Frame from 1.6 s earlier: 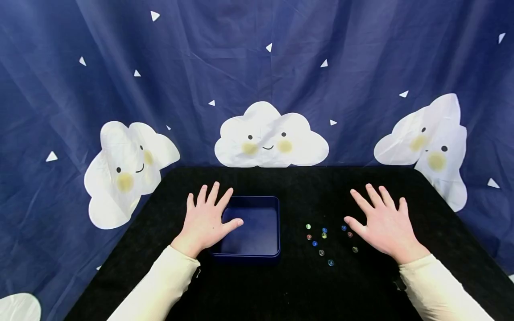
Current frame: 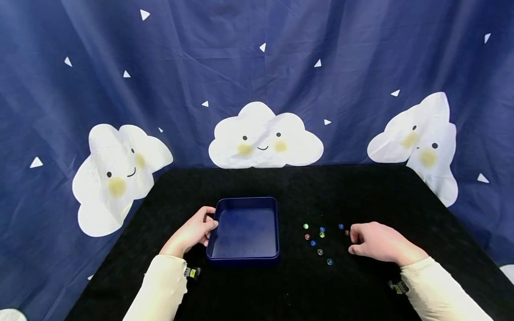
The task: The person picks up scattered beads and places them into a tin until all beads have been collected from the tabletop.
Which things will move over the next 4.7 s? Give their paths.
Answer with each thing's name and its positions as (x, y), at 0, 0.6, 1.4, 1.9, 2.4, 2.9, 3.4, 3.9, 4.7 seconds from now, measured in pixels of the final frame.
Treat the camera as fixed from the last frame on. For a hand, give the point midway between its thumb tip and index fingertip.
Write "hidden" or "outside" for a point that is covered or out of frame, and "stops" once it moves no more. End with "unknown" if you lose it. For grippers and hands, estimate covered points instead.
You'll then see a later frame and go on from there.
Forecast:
clear greenish marble: (345, 241) (339, 235) (300, 227) (278, 226) (269, 225) (255, 220) stops
right hand: (352, 250) (339, 238) (299, 230) (277, 228) (268, 228) (273, 227) (298, 222) (326, 215) (340, 226)

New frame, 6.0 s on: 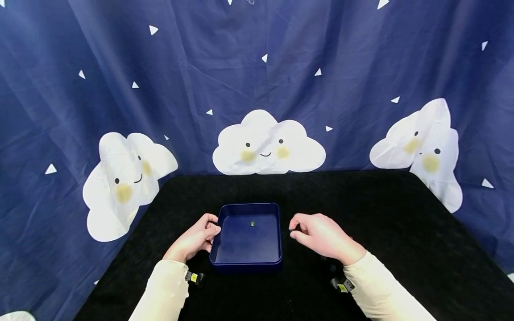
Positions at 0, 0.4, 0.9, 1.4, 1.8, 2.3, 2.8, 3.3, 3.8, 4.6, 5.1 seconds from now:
blue glass marble: hidden (280, 242) (231, 218) stops
red glass marble: (310, 242) (310, 242) (310, 242) (310, 242) (304, 242) (296, 240) (286, 239) (275, 242) (271, 245) (237, 223) (237, 223)
right hand: (291, 233) (276, 244) (287, 234) (309, 238) (310, 247) (300, 242) (285, 241) (274, 247) (271, 249) (285, 245) (321, 237)

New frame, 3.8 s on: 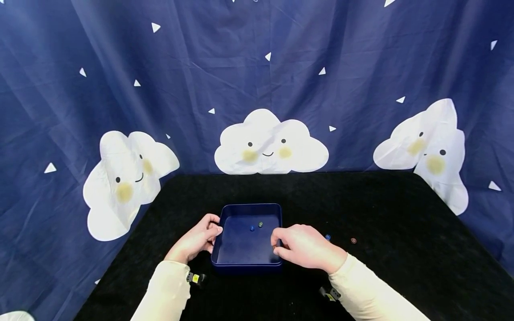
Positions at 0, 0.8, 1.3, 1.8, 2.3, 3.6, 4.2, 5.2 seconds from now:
red glass marble: (275, 247) (246, 223) stops
yellow-green glass marble: hidden hidden hidden (328, 243) hidden (287, 240) (276, 237) (242, 220)
right hand: (273, 251) (288, 246) (324, 239) (328, 245) (334, 250) (286, 240) (275, 239) (308, 235)

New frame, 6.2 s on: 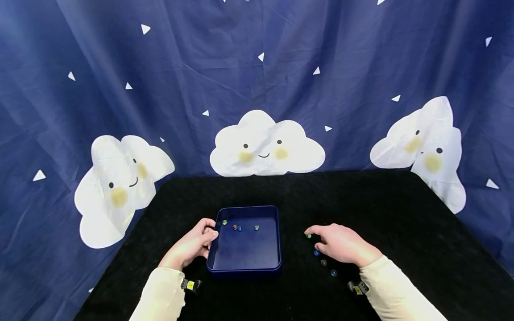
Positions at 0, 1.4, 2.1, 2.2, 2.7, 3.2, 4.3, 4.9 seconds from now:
light green glass marble: (309, 235) (286, 235) (265, 240) (227, 227) stops
blue glass marble: (316, 253) (316, 253) (316, 253) (316, 253) (316, 253) (317, 256) (300, 240) (274, 235)
right hand: (311, 241) (285, 237) (264, 243) (263, 243) (305, 244) (319, 261) (301, 245) (275, 238)

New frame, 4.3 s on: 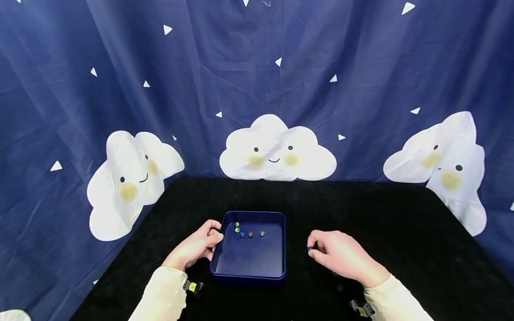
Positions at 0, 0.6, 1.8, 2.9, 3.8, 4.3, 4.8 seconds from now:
blue glass marble: (310, 249) (283, 243) (235, 235) stops
red glass marble: (361, 257) (361, 257) hidden (347, 251) (305, 246) (290, 247) (282, 245)
right hand: (309, 254) (283, 245) (341, 242) (346, 253) (305, 250) (290, 250) (282, 248)

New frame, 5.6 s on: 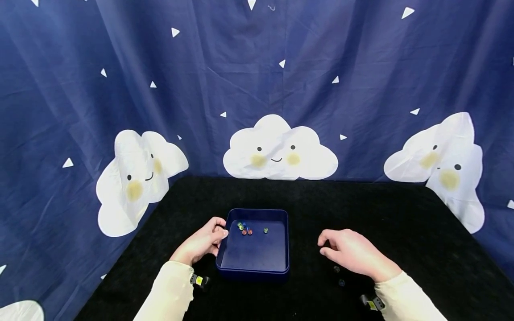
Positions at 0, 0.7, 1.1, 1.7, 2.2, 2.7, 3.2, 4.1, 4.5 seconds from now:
clear grey marble: (337, 269) (337, 269) (337, 269) (337, 269) (318, 258) (300, 247) (282, 251) (259, 231) (259, 231)
right hand: (320, 251) (343, 268) (345, 269) (343, 275) (326, 272) (299, 250) (282, 252) (322, 267) (336, 283)

